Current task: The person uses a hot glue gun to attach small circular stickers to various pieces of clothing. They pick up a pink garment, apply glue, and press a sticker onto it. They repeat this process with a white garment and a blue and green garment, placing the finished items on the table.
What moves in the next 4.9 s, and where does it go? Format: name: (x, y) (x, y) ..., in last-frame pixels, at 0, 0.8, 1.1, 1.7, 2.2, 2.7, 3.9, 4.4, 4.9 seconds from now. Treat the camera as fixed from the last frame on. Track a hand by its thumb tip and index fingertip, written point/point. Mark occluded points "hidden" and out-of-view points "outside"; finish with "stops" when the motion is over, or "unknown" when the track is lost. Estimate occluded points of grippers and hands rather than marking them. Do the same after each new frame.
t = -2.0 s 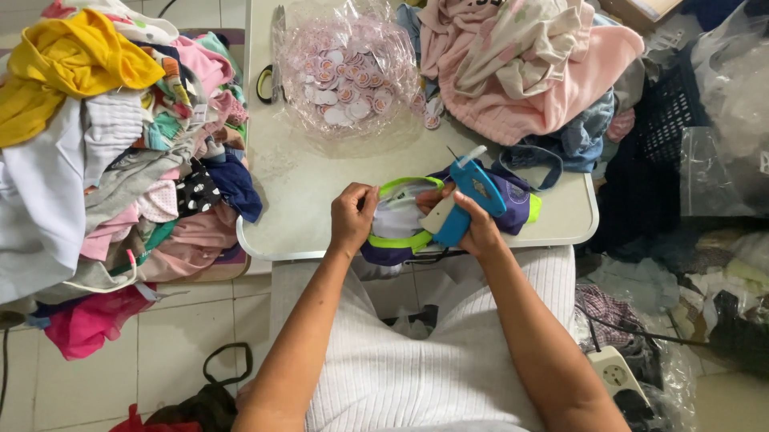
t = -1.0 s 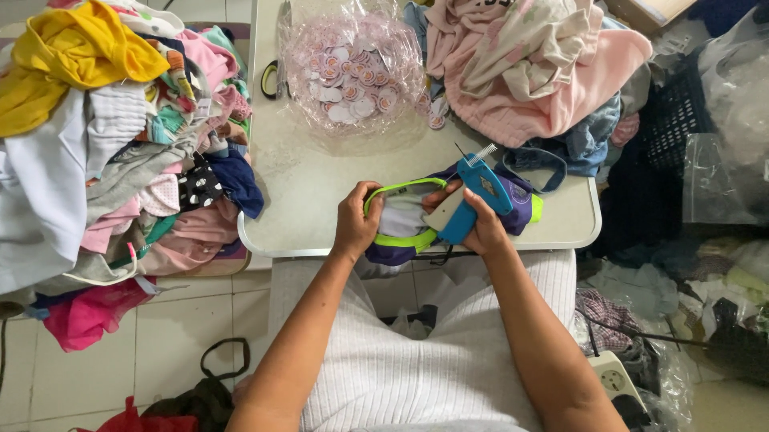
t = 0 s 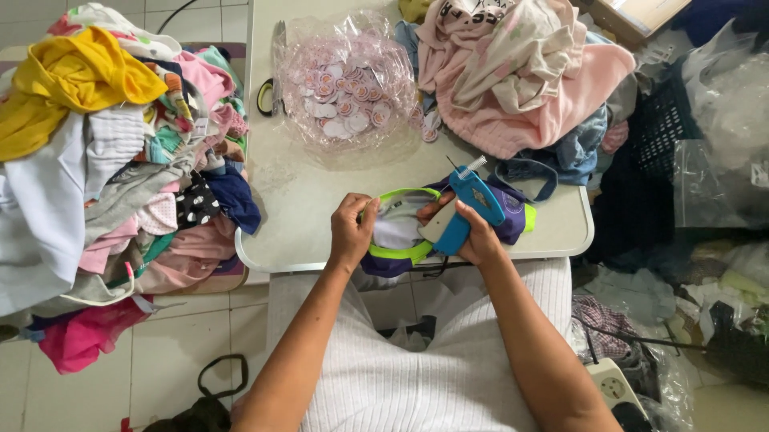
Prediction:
blue tagging gun: (465, 209) (483, 205) (491, 201) (496, 201) (465, 202) (464, 201) (446, 245) (425, 256) (435, 254)
purple garment with neon green trim: (437, 227) (438, 219) (436, 214) (431, 211) (437, 210) stops
small round paper tag: hidden hidden hidden hidden hidden hidden (373, 210) (368, 218) (388, 219)
left hand: (377, 200)/(379, 211) (375, 200)/(383, 209) (378, 197)/(381, 198) (406, 227)/(412, 212) (380, 177)/(387, 169) (349, 128)/(347, 125) (368, 213)/(371, 193) (362, 218)/(366, 200) (379, 217)/(384, 202)
right hand: (458, 201)/(441, 200) (481, 196)/(463, 192) (491, 187)/(475, 185) (503, 192)/(478, 189) (461, 195)/(440, 195) (460, 193)/(442, 190) (430, 249)/(408, 244) (407, 271)/(386, 266) (417, 271)/(397, 264)

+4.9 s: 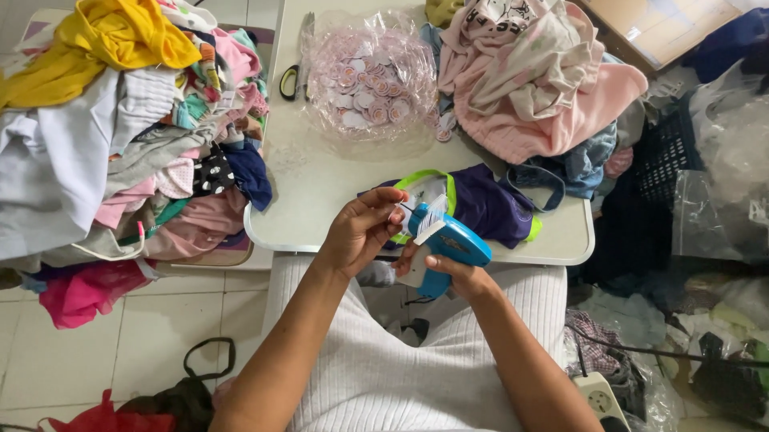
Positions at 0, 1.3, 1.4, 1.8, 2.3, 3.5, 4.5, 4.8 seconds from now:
blue tagging gun: (443, 248) (467, 218) (466, 216) (461, 216) (460, 213) (441, 215) (454, 239) (452, 238)
small round paper tag: (400, 211) (439, 196) (438, 194) (430, 189) (427, 189) (420, 182) hidden hidden
left hand: (392, 209)/(398, 194) (410, 186)/(412, 182) (410, 186)/(412, 183) (408, 186)/(414, 185) (408, 185)/(415, 183) (406, 183)/(406, 182) (426, 196)/(437, 188) (426, 196)/(435, 186)
right hand: (425, 262)/(405, 255) (435, 217)/(438, 209) (431, 213)/(440, 207) (436, 214)/(444, 205) (435, 214)/(439, 210) (415, 215)/(414, 214) (421, 234)/(432, 236) (431, 226)/(433, 226)

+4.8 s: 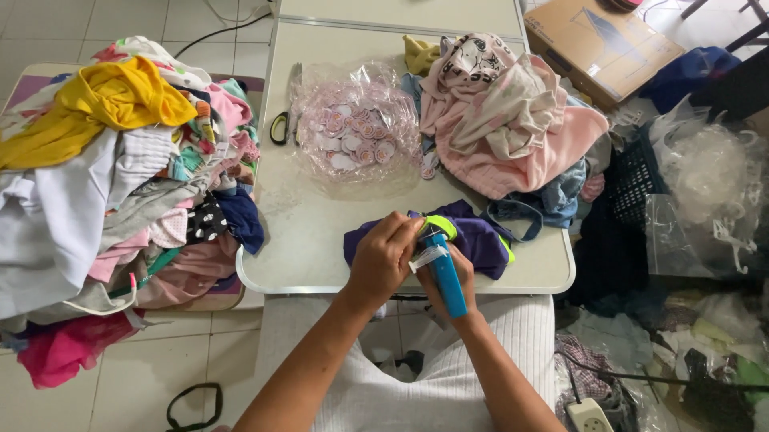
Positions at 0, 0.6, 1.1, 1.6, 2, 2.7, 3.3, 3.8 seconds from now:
blue tagging gun: (442, 271) (451, 260) (453, 258) (449, 263) (433, 263) (458, 247) stops
left hand: (416, 233)/(424, 223) (424, 236)/(426, 216) (426, 233)/(429, 220) (424, 236)/(424, 218) (409, 233)/(407, 228) (372, 224)/(367, 220) (376, 228)/(377, 217) (379, 225)/(377, 227)
right hand: (422, 261)/(423, 261) (420, 254)/(425, 258) (412, 256)/(422, 272) (417, 256)/(429, 273) (413, 265)/(417, 272) (438, 241)/(431, 248) (433, 239)/(428, 244) (440, 244)/(433, 246)

